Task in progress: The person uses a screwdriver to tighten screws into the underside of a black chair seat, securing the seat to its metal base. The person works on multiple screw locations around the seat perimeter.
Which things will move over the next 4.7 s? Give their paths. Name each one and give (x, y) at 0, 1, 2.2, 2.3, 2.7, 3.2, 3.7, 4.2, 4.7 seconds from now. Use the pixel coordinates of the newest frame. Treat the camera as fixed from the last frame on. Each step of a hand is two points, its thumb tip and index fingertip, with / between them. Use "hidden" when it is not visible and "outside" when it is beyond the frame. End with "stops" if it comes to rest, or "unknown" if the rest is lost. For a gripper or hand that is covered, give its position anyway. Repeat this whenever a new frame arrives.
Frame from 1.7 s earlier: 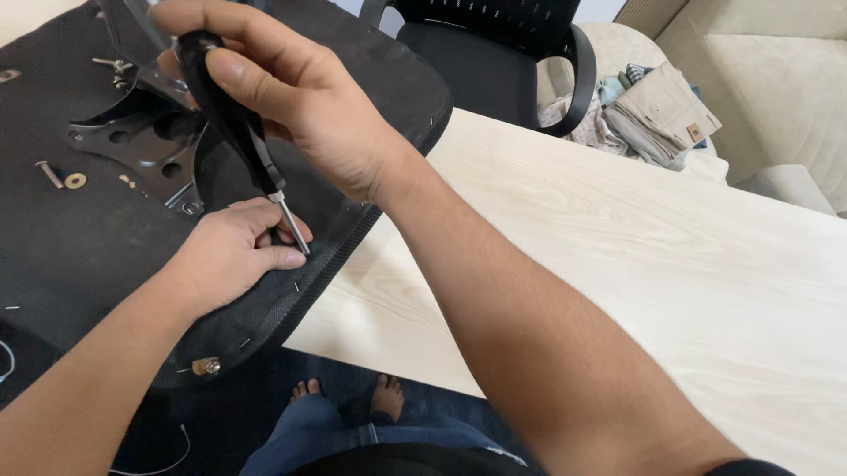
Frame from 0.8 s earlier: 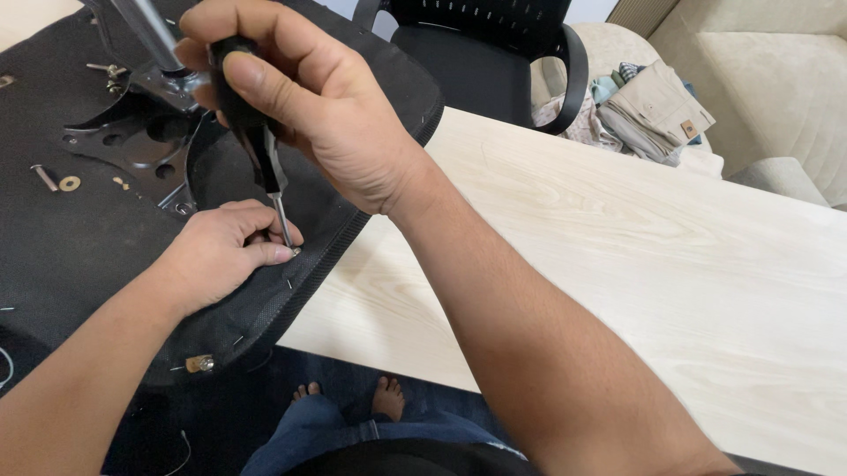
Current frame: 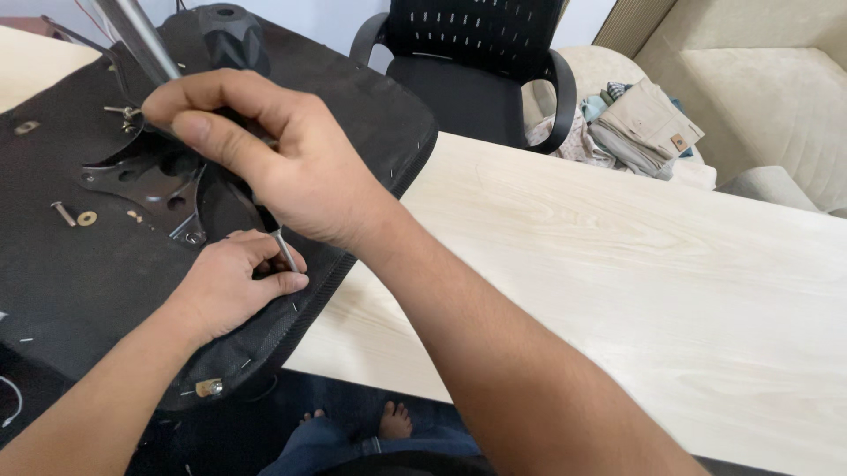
black-handled screwdriver: (254, 201) (252, 176) (245, 171) (244, 170) (246, 173) (261, 190) (294, 254) hidden hidden
right hand: (182, 127)/(169, 118) (200, 102)/(196, 78) (195, 74)/(174, 51) (212, 88)/(188, 67) (202, 88)/(178, 61) (183, 105)/(193, 63) (218, 126)/(219, 145) (177, 147)/(165, 147) (169, 182)/(168, 149)

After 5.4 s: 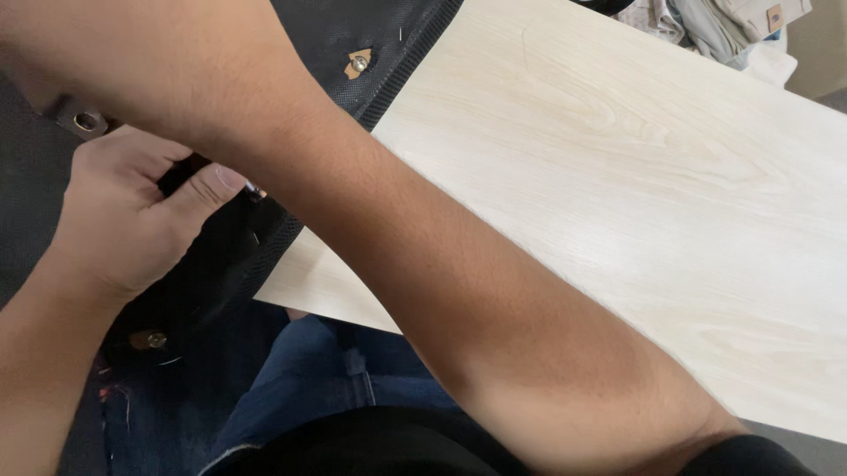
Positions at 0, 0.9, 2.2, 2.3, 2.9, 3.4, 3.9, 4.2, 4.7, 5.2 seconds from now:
black-handled screwdriver: hidden hidden (173, 49) (163, 56) (166, 50) (165, 27) (144, 53) (152, 47) (176, 20) (204, 3)
left hand: (249, 170)/(233, 172) (257, 188)/(227, 176) (298, 177)/(278, 168) (298, 178)/(277, 173) (301, 180)/(277, 178) (305, 175)/(282, 169) (307, 177)/(280, 176) (309, 176)/(284, 169) (307, 179)/(285, 173) (306, 179)/(278, 177)
right hand: (61, 10)/(79, 43) (64, 54)/(88, 74) outside outside outside outside outside outside outside outside

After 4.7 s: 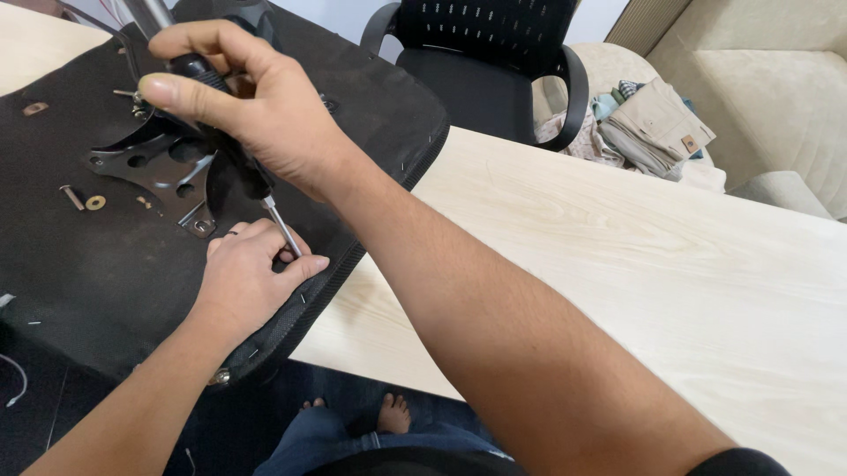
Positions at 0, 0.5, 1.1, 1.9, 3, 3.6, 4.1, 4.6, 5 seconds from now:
black-handled screwdriver: (244, 164) (267, 153) (250, 161) (237, 169) (240, 160) (233, 166) (245, 162) (237, 180) (236, 177)
right hand: (171, 102)/(169, 62) (200, 68)/(215, 61) (180, 63)/(159, 37) (165, 101)/(153, 59) (183, 53)/(160, 56) (178, 69)/(150, 73) (192, 64)/(170, 68) (167, 90)/(147, 69) (160, 75)/(136, 74)

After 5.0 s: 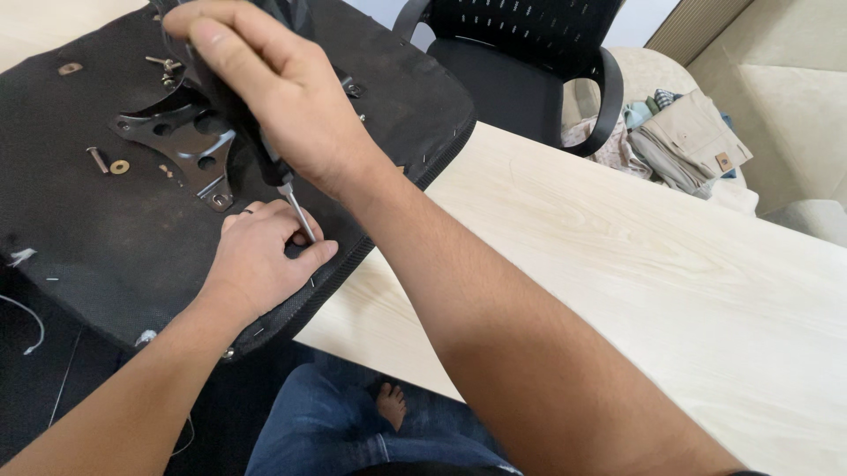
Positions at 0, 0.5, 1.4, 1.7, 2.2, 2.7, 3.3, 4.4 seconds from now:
black-handled screwdriver: (265, 152) (268, 171) (291, 151) (278, 143) (269, 147) (270, 148) (259, 152) (277, 142)
right hand: (200, 41)/(177, 39) (186, 86)/(181, 49) (233, 44)/(233, 50) (232, 16)/(224, 16) (228, 20)/(210, 28) (218, 47)/(207, 38) (195, 53)/(186, 43) (248, 53)/(223, 38)

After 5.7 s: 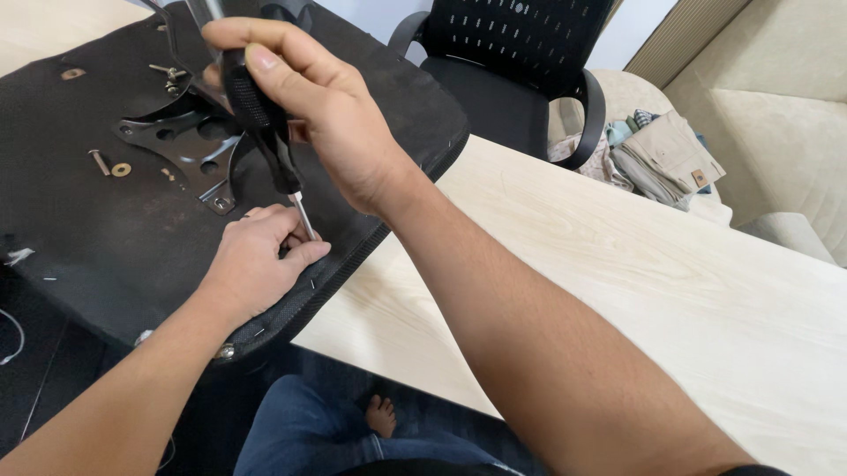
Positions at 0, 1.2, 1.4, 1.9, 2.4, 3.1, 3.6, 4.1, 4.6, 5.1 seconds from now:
black-handled screwdriver: (273, 148) (291, 153) (304, 157) (294, 151) (295, 149) (294, 156) (295, 154) (292, 159) (287, 152) (294, 154)
left hand: (324, 249)/(311, 243) (335, 234)/(333, 216) (301, 164)/(319, 141) (322, 161)/(289, 129) (328, 162)/(289, 121) (325, 168)/(320, 146) (323, 166)/(306, 136) (326, 175)/(309, 136) (324, 161)/(290, 141) (325, 174)/(313, 144)
right hand: (251, 58)/(225, 48) (268, 60)/(239, 63) (266, 67)/(250, 49) (256, 76)/(235, 46) (258, 71)/(242, 47) (255, 68)/(241, 39) (257, 70)/(237, 49) (246, 68)/(233, 47) (248, 69)/(231, 41) (255, 73)/(245, 35)

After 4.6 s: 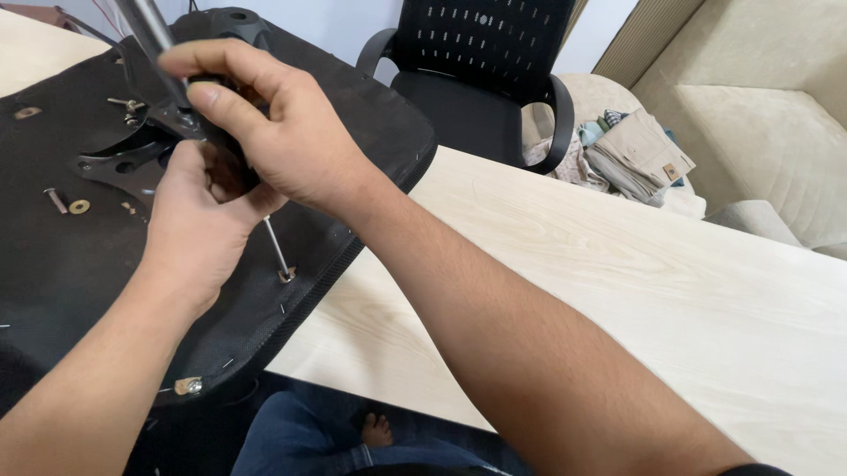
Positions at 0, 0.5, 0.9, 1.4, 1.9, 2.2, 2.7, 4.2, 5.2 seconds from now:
black-handled screwdriver: (244, 175) (250, 177) (249, 172) (248, 171) (250, 170) (253, 165) (248, 174) (217, 176) (211, 181)
small silver screw: (287, 275) (286, 277) (286, 270) (288, 271) (288, 272) (286, 272) (286, 276) (279, 285) (258, 286)
left hand: (284, 181)/(249, 164) (285, 195)/(272, 165) (275, 188)/(263, 163) (284, 186)/(250, 166) (287, 185)/(259, 158) (276, 175)/(262, 149) (269, 190)/(260, 159) (263, 180)/(218, 147) (258, 198)/(235, 161)
right hand: (193, 96)/(176, 69) (198, 100)/(188, 63) (200, 121)/(190, 66) (204, 115)/(189, 70) (201, 106)/(195, 60) (216, 99)/(205, 60) (202, 113)/(200, 60) (144, 111)/(186, 100) (153, 134)/(185, 112)

